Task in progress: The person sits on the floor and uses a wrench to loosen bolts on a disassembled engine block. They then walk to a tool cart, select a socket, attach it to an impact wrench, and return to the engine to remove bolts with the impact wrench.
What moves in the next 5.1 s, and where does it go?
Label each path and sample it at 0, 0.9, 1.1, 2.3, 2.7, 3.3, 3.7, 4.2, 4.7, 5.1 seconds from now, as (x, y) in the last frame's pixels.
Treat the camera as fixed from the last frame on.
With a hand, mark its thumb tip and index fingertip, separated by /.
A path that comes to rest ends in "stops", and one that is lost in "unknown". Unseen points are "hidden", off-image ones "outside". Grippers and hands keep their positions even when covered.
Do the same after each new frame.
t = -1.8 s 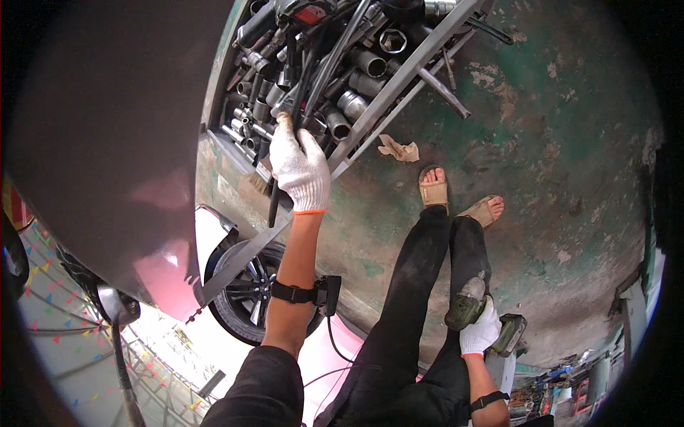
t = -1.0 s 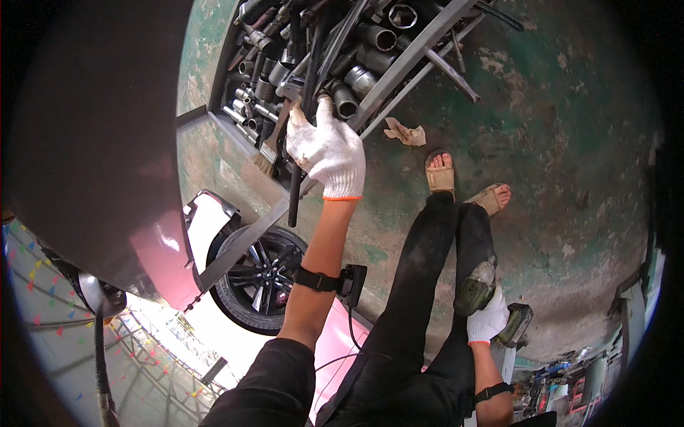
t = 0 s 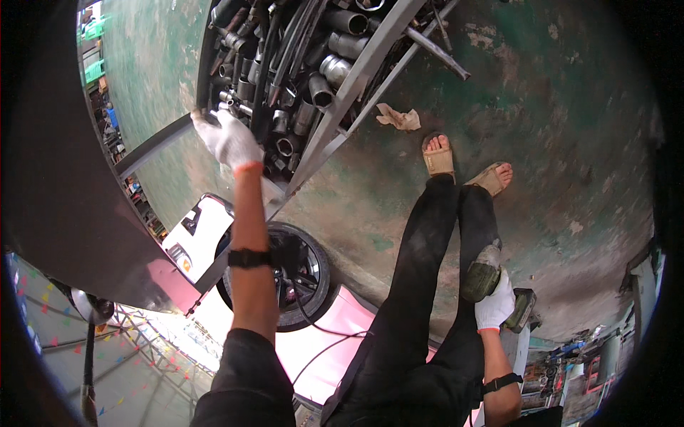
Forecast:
green cordless impact wrench: (483, 278) (559, 379) hidden hidden hidden hidden hidden hidden hidden hidden
right hand: (489, 288)/(504, 267) (514, 385)/(537, 374) unknown

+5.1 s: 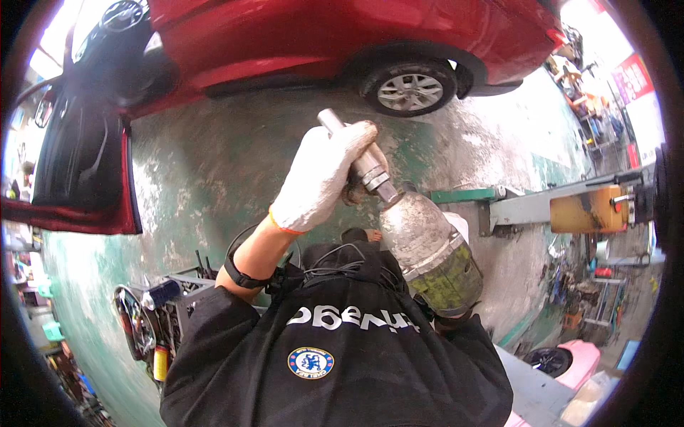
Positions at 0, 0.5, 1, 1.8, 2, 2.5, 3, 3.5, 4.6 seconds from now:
green cordless impact wrench: (431, 254) (377, 220) (293, 212) (283, 227) (281, 230) (276, 237) hidden hidden hidden
chrome deep socket: (356, 153) (265, 190) (238, 236) (282, 342) (290, 356) (292, 364) (267, 356) (227, 340) hidden
left hand: (366, 127)/(376, 169) (265, 179)/(297, 194) (238, 228)/(249, 227) (331, 356)/(334, 357) (292, 352)/(293, 353) (292, 359)/(296, 359) (266, 350)/(269, 351) (224, 337)/(224, 335) (286, 346)/(290, 344)
right hand: (423, 225)/(404, 219) (321, 217)/(325, 195) (310, 224)/(299, 217) (316, 205)/(321, 203) (302, 219)/(308, 217) (285, 244)/(291, 241) (295, 235)/(301, 231) (300, 223)/(307, 218) (291, 209)/(296, 207)

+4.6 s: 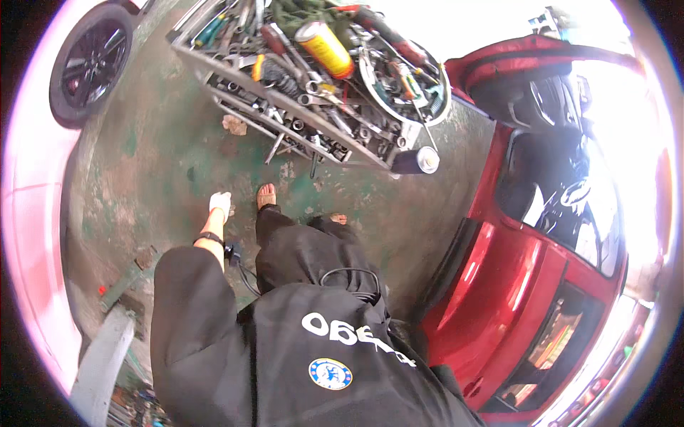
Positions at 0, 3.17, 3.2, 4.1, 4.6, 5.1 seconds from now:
green cordless impact wrench: hidden (288, 15) (285, 16) (274, 20) (269, 23) (268, 25)
left hand: (229, 191)/(227, 191) (329, 65)/(325, 73) (327, 68)/(325, 76) (345, 89)/(350, 93) (294, 61)/(290, 65) (282, 61)/(273, 62)
right hand: (384, 310)/(382, 312) (307, 10)/(306, 16) (303, 13)/(303, 19) (286, 20)/(278, 36) (281, 26)/(275, 36) (282, 30)/(277, 38)

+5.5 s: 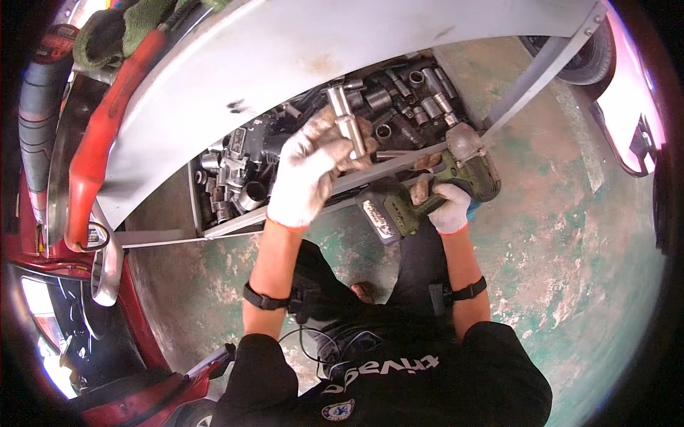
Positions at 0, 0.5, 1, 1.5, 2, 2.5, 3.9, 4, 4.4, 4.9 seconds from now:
green cordless impact wrench: (468, 168) (471, 167) (472, 166) (474, 165) (473, 163) (473, 166) (461, 189) (461, 188) (456, 186) (468, 183)
chrome deep socket: (346, 121) (359, 148) (376, 182) (343, 197) (340, 206) (341, 165) (390, 125) stops
chrome deep socket: (444, 107) (444, 107) (444, 107) (444, 107) (444, 107) (444, 107) (444, 107) (444, 107) (455, 108) (374, 111)
left hand: (349, 142)/(352, 107) (382, 179)/(365, 151) (373, 167)/(349, 168) (323, 161)/(373, 148) (295, 159)/(352, 124) (319, 142)/(340, 131) (340, 149)/(324, 125) (366, 127)/(361, 113) (440, 111)/(445, 99) (411, 122)/(401, 88)
right hand: (440, 190)/(430, 161) (443, 187)/(430, 161) (445, 184)/(432, 169) (446, 184)/(433, 164) (446, 184)/(435, 160) (445, 184)/(432, 163) (431, 203)/(422, 181) (434, 202)/(423, 179) (430, 200)/(418, 176) (437, 200)/(428, 192)

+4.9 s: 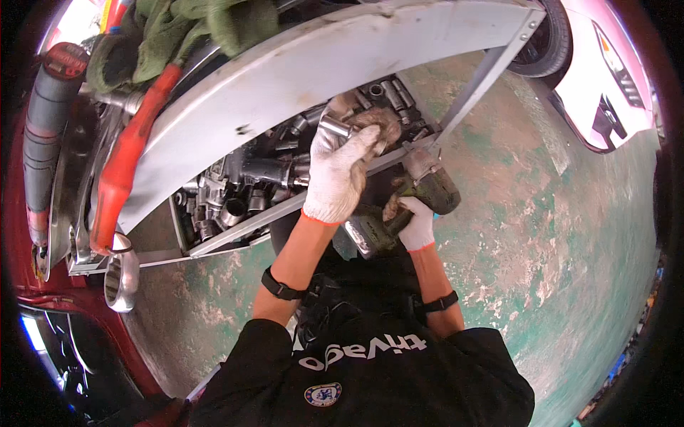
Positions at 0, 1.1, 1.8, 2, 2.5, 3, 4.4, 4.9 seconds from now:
green cordless impact wrench: (430, 181) (410, 251) (406, 247) (358, 260) outside hidden (63, 80) (117, 5)
chrome deep socket: (338, 127) (328, 188) (279, 228) (229, 267) hidden hidden hidden (114, 8)
left hand: (370, 133)/(359, 104) (297, 148)/(333, 145) (225, 214)/(272, 176) (183, 245)/(207, 225) unknown
right hand: (403, 199)/(393, 193) (391, 237)/(382, 226) (370, 286)/(350, 263) (334, 301)/(313, 276) outside unknown

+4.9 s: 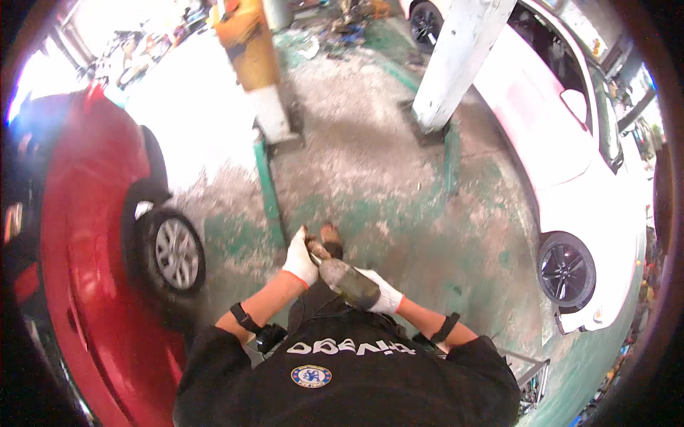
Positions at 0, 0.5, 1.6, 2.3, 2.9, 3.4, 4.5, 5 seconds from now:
green cordless impact wrench: (349, 283) (365, 120) outside outside outside outside outside outside
chrome deep socket: (315, 254) (352, 93) outside outside outside hidden outside outside
left hand: (302, 226)/(312, 235) (359, 74)/(359, 82) outside outside outside outside outside outside
right hand: (345, 300)/(338, 277) (363, 126)/(366, 111) outside outside outside outside outside outside

